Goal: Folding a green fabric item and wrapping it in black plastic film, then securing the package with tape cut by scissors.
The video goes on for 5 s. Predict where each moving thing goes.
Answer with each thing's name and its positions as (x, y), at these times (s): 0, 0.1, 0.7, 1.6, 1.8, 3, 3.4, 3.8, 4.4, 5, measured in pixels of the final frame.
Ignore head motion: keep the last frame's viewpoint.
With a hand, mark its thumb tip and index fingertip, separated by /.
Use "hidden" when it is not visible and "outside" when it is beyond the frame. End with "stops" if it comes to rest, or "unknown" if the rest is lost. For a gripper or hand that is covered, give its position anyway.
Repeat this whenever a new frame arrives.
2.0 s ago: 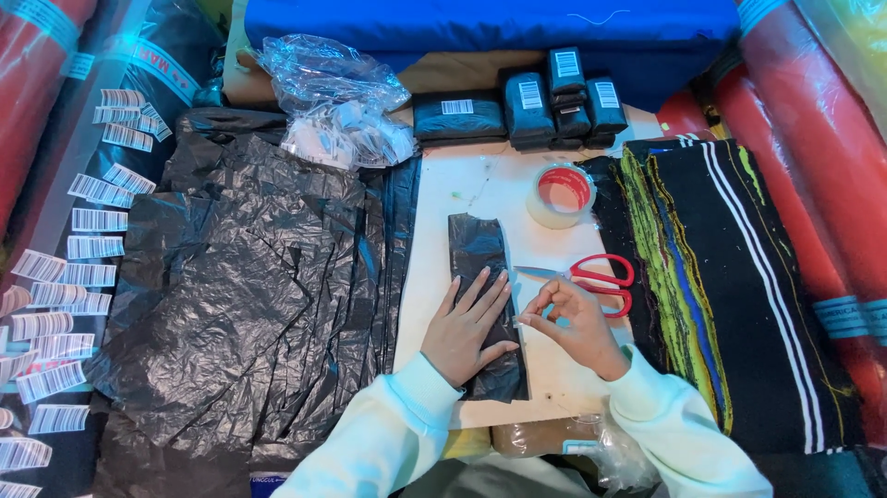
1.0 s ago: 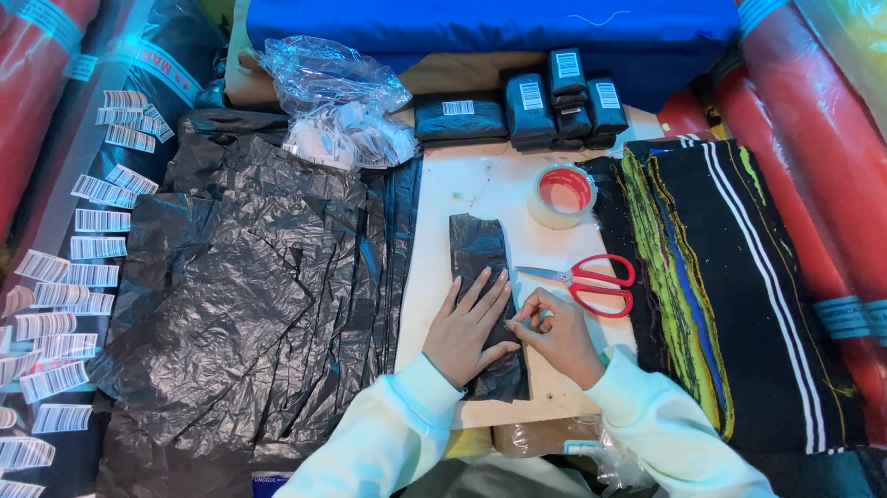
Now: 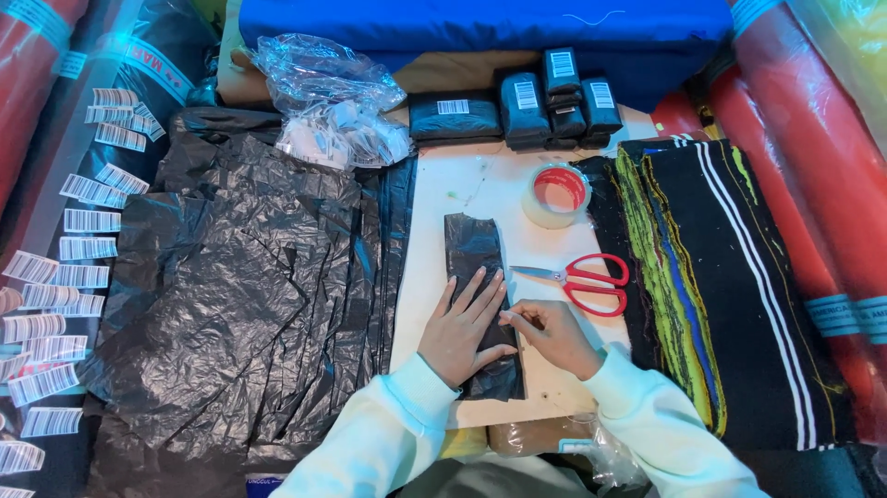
black plastic-wrapped package: (482, 307) (483, 308) (482, 309) (482, 309) (482, 308) (483, 312) (434, 291) (431, 289) (433, 299) (451, 287)
left hand: (517, 350)/(506, 287) (517, 350)/(506, 288) (516, 351)/(500, 284) (515, 350)/(499, 284) (515, 351)/(498, 284) (534, 412)/(538, 344) (430, 345)/(430, 322) (461, 317)/(437, 267) (430, 344)/(385, 280) (458, 283)/(444, 244)
right hand: (508, 313)/(505, 329) (504, 314)/(502, 328) (503, 315)/(501, 330) (511, 314)/(509, 329) (512, 309)/(508, 324) (544, 279)/(529, 277) (537, 292)/(528, 268) (462, 318)/(463, 258) (478, 336)/(492, 270) (464, 307)/(479, 250)

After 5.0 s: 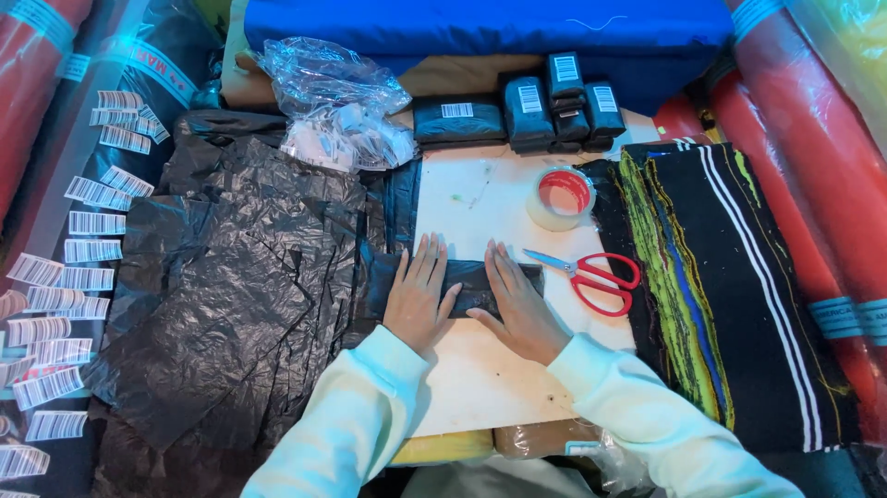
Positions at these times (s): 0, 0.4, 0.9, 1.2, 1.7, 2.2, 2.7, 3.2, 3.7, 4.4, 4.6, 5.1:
left hand: (462, 285)/(447, 246) (463, 303)/(427, 260) (472, 301)/(453, 257) (504, 291)/(498, 281) (508, 294)/(499, 285) (509, 296)/(500, 293) (508, 298)/(498, 293) (506, 297)/(498, 284) (507, 294)/(498, 276) (508, 294)/(505, 275) (508, 295)/(506, 282) (509, 297)/(501, 287)
right hand: (468, 308)/(482, 251) (484, 334)/(505, 259) (495, 324)/(510, 262) (510, 293)/(503, 261) (513, 298)/(511, 265) (520, 297)/(526, 259) (526, 277)/(534, 249) (517, 288)/(525, 267) (517, 281)/(525, 274) (527, 283)/(524, 293) (528, 287)/(524, 294) (517, 299)/(510, 292)

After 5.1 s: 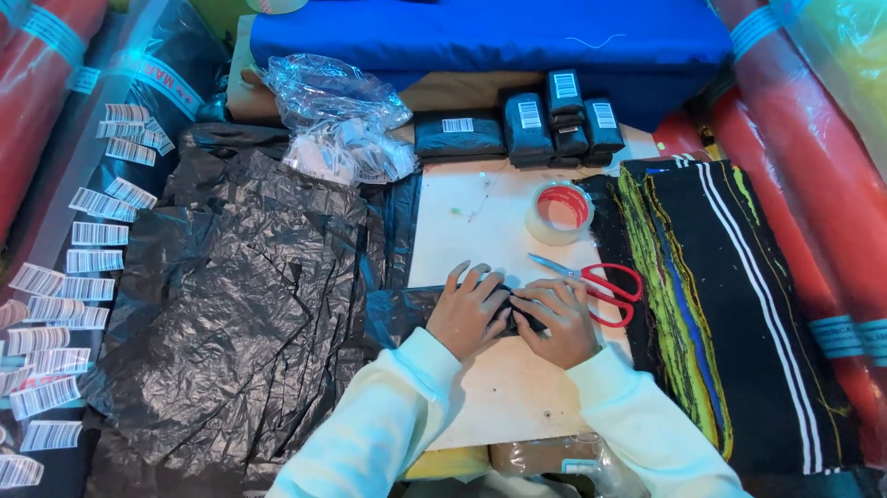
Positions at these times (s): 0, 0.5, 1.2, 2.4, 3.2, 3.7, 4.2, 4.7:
left hand: (509, 310)/(501, 300) (511, 308)/(503, 297) (509, 307)/(501, 297) (514, 334)/(508, 329) (508, 328)/(498, 333) (505, 325)/(502, 311) (510, 324)/(506, 309) (508, 309)/(503, 309)
right hand: (517, 312)/(510, 305) (516, 307)/(516, 301) (543, 312)/(540, 304) (524, 338)/(522, 323) (518, 311)/(519, 311) (518, 308)/(514, 305) (522, 311)/(519, 298) (520, 307)/(520, 300)

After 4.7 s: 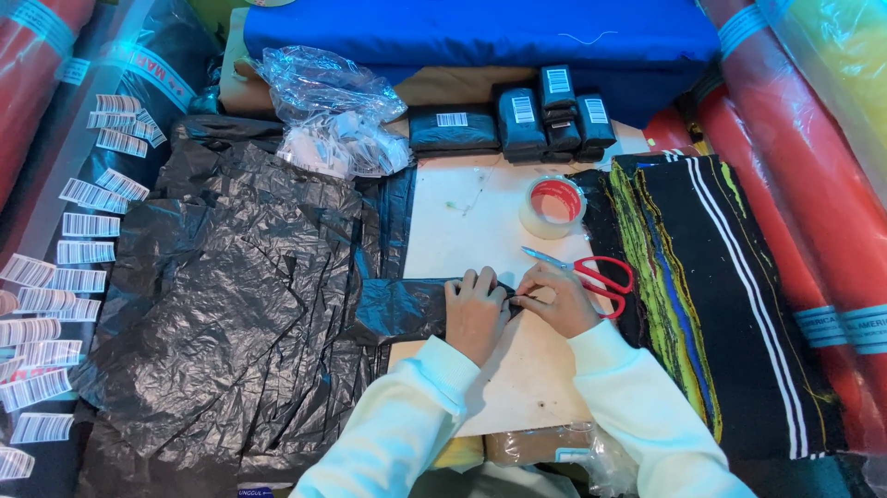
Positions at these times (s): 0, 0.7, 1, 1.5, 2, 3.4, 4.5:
black plastic-wrapped package: (439, 308) (457, 268) (463, 262) (467, 261) stops
left hand: (504, 300)/(500, 300) (474, 326)/(491, 299) (477, 322)/(479, 321) (498, 347)/(489, 345) (500, 340)/(498, 342) (484, 336)/(480, 325) (484, 334)/(475, 335)
right hand: (517, 298)/(517, 291) (508, 334)/(514, 322) (495, 329)/(502, 323) (504, 322)/(507, 324) (508, 329)/(500, 323) (498, 335)/(500, 328) (496, 333)/(493, 335)

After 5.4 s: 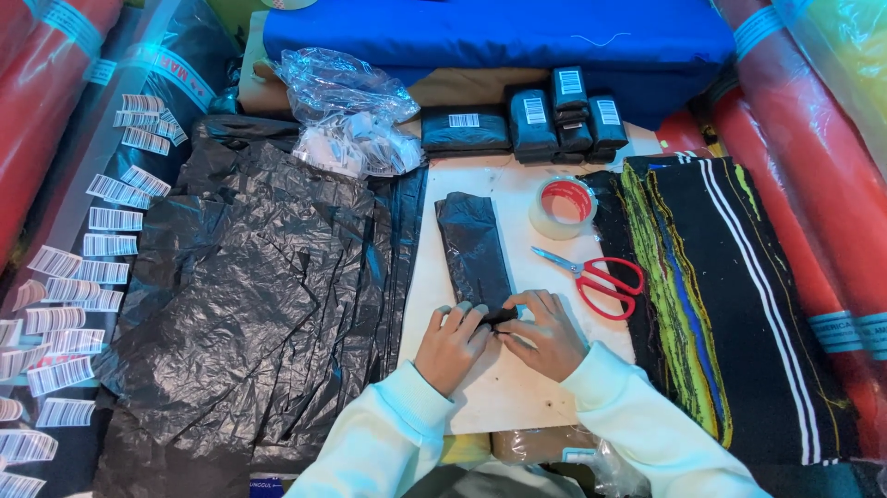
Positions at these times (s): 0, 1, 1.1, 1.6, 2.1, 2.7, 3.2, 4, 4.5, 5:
left hand: (490, 330)/(482, 335) (483, 309)/(478, 311) (484, 316)/(477, 314) (483, 311)/(474, 316) (485, 308)/(475, 315) (482, 307)/(473, 312) (480, 307)/(468, 313) (477, 307)/(467, 315) (494, 346)/(492, 335) (502, 353)/(499, 316)
right hand: (503, 329)/(500, 332) (494, 310)/(498, 311) (496, 309)/(499, 310) (498, 307)/(502, 310) (494, 310)/(498, 310) (494, 307)/(500, 306) (496, 312)/(493, 308) (498, 311)/(498, 305) (499, 305)/(501, 304) (504, 296)/(499, 292)

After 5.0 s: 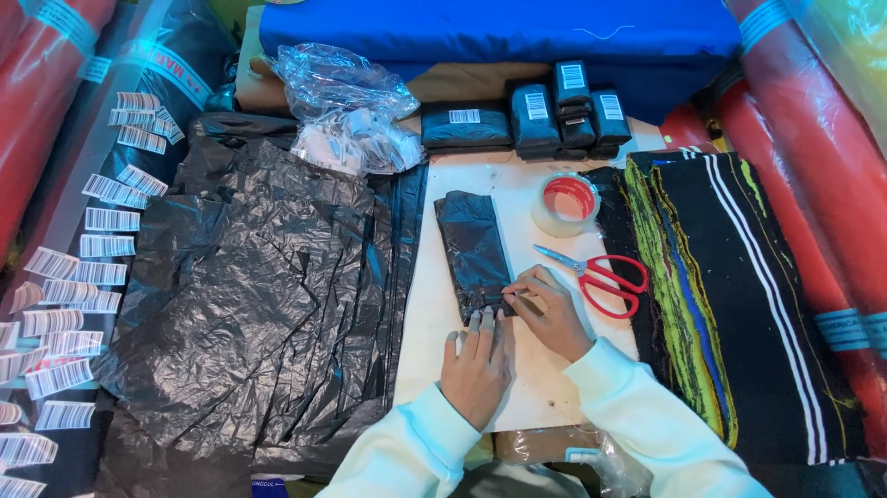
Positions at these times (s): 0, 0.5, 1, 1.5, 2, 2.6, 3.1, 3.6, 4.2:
black plastic-wrapped package: (477, 257) (492, 268) stops
left hand: (506, 352)/(503, 316) (487, 372)/(477, 325) (479, 377)/(475, 333) (476, 373)/(477, 330) (481, 373)/(482, 330) stops
right hand: (508, 295)/(503, 291) (503, 323)/(484, 305) (482, 323)/(459, 315) (476, 314)/(469, 318) (474, 316)/(470, 321) (547, 225)/(556, 201) (546, 214)/(548, 209) (507, 271)/(499, 260) (491, 294)/(485, 286)

